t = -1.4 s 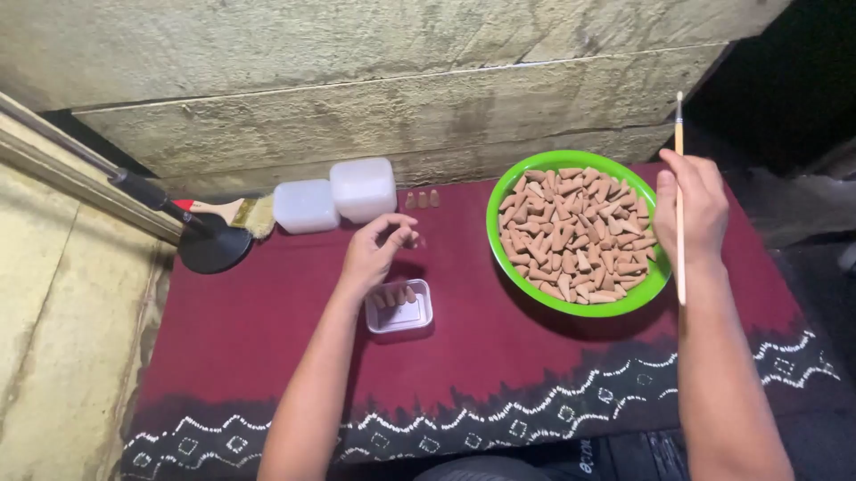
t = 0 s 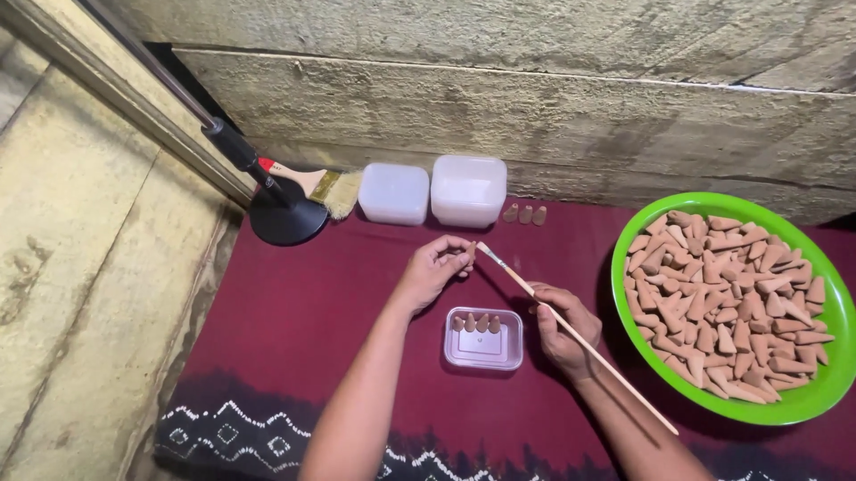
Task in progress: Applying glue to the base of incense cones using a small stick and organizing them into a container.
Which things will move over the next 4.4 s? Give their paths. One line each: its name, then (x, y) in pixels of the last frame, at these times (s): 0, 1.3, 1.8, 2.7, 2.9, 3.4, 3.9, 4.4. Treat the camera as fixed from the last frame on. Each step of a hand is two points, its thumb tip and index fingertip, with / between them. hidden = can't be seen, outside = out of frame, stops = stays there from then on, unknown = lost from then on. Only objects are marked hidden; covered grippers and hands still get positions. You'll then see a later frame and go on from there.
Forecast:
thin wooden paintbrush: (576, 337) (575, 347) (581, 355) (577, 350) (579, 355) (581, 357) (582, 352) (580, 348)
right hand: (539, 302)/(535, 295) (535, 310)/(528, 303) (541, 313)/(530, 309) (539, 311)/(528, 306) (541, 314)/(530, 308) (536, 316)/(525, 311) (538, 312)/(525, 307) (543, 306)/(532, 302)

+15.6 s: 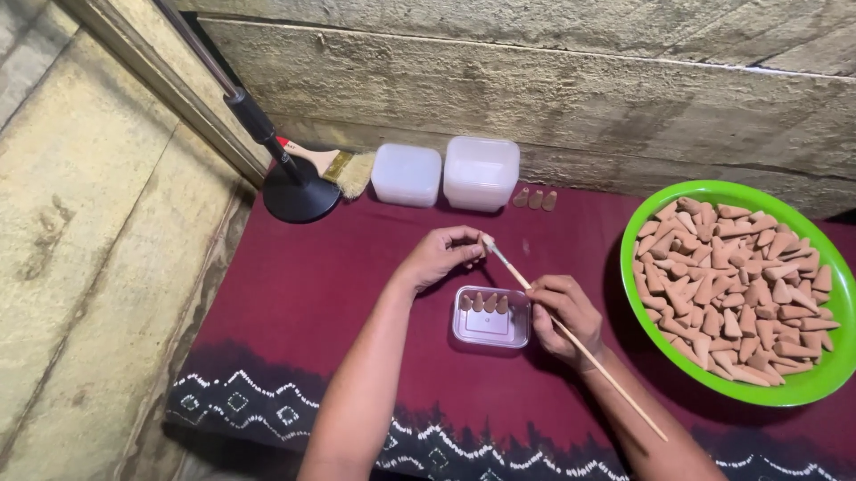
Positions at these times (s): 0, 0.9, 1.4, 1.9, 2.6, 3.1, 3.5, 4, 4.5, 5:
thin wooden paintbrush: (575, 338) (596, 306) (598, 310) (602, 312) (601, 314) (601, 319) (598, 329) (584, 334) stops
left hand: (482, 249)/(488, 239) (472, 238)/(475, 227) (472, 240)/(473, 230) (475, 239)/(477, 230) (474, 239)/(475, 230) (475, 239)/(477, 229) (474, 235)/(475, 228) (473, 236)/(474, 228) (473, 237)/(474, 228) (478, 239)/(476, 236)
right hand: (536, 304)/(528, 295) (566, 277)/(551, 275) (564, 276)/(550, 273) (566, 277)/(552, 275) (567, 280)/(552, 278) (563, 283)/(549, 281) (561, 290)/(548, 290) (547, 297)/(536, 294) (550, 296)/(540, 289) (543, 300)/(532, 293)

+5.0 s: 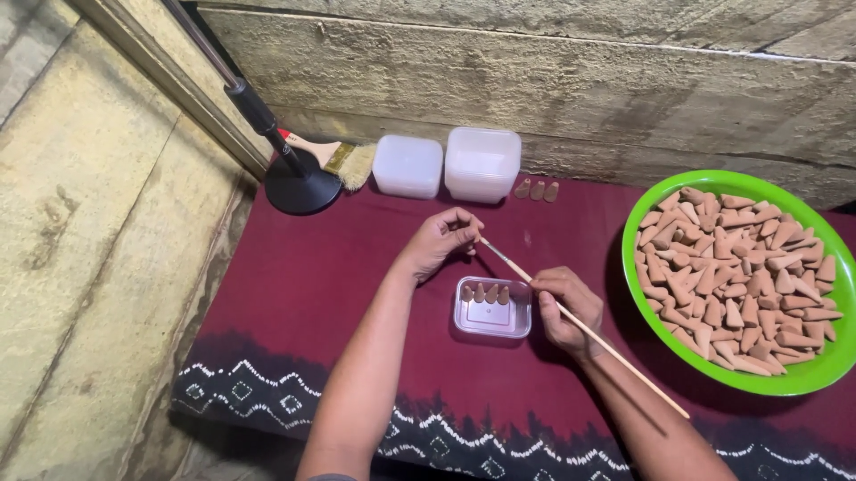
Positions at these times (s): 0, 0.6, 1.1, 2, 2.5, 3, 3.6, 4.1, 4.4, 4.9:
thin wooden paintbrush: (583, 326) (595, 307) (599, 287) (593, 284) (593, 283) (593, 282) (598, 297) (712, 386) outside outside
brown incense cone: (475, 234) (482, 230) (479, 233) (470, 302) hidden hidden (465, 309) stops
left hand: (478, 230)/(477, 228) (486, 232)/(488, 225) (478, 236)/(482, 217) (479, 299)/(479, 294) (466, 309)/(462, 306) (465, 308)/(462, 303) (468, 297)/(460, 300) (510, 301)/(528, 296) (605, 303)/(614, 297) (769, 295)/(769, 245)
right hand: (542, 290)/(532, 284) (557, 265)/(544, 265) (561, 257)/(547, 258) (556, 255)/(544, 257) (556, 255)/(544, 257) (556, 255)/(544, 257) (562, 264)/(549, 263) (652, 340)/(628, 332) (821, 355)/(820, 337) (842, 330)/(847, 320)

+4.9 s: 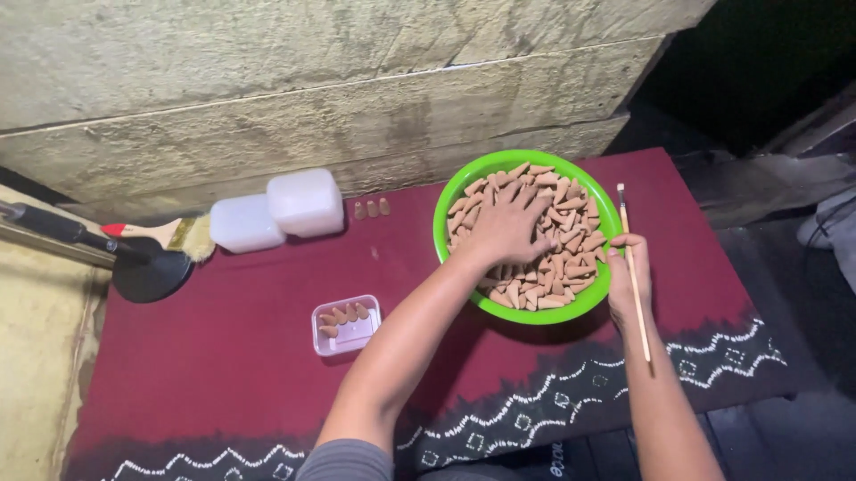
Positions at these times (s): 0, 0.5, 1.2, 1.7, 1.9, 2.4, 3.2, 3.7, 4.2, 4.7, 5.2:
left hand: (555, 243)/(549, 203) (544, 317)/(564, 273) (548, 266)/(551, 234) (533, 218)/(527, 183) (543, 247)/(541, 206) (533, 294)/(529, 243) (525, 202)/(529, 174) (549, 238)/(551, 222) (545, 315)/(566, 290) (522, 255)/(533, 239) (503, 203)/(505, 181)
right hand: (615, 253)/(615, 244) (611, 254)/(615, 248) (607, 252)/(611, 245) (609, 251)/(612, 245) (610, 252)/(614, 246) (609, 253)/(615, 249) (610, 252)/(615, 247) (610, 252)/(615, 247) (611, 253)/(616, 248) (597, 251)/(604, 246) (599, 252)/(608, 247)

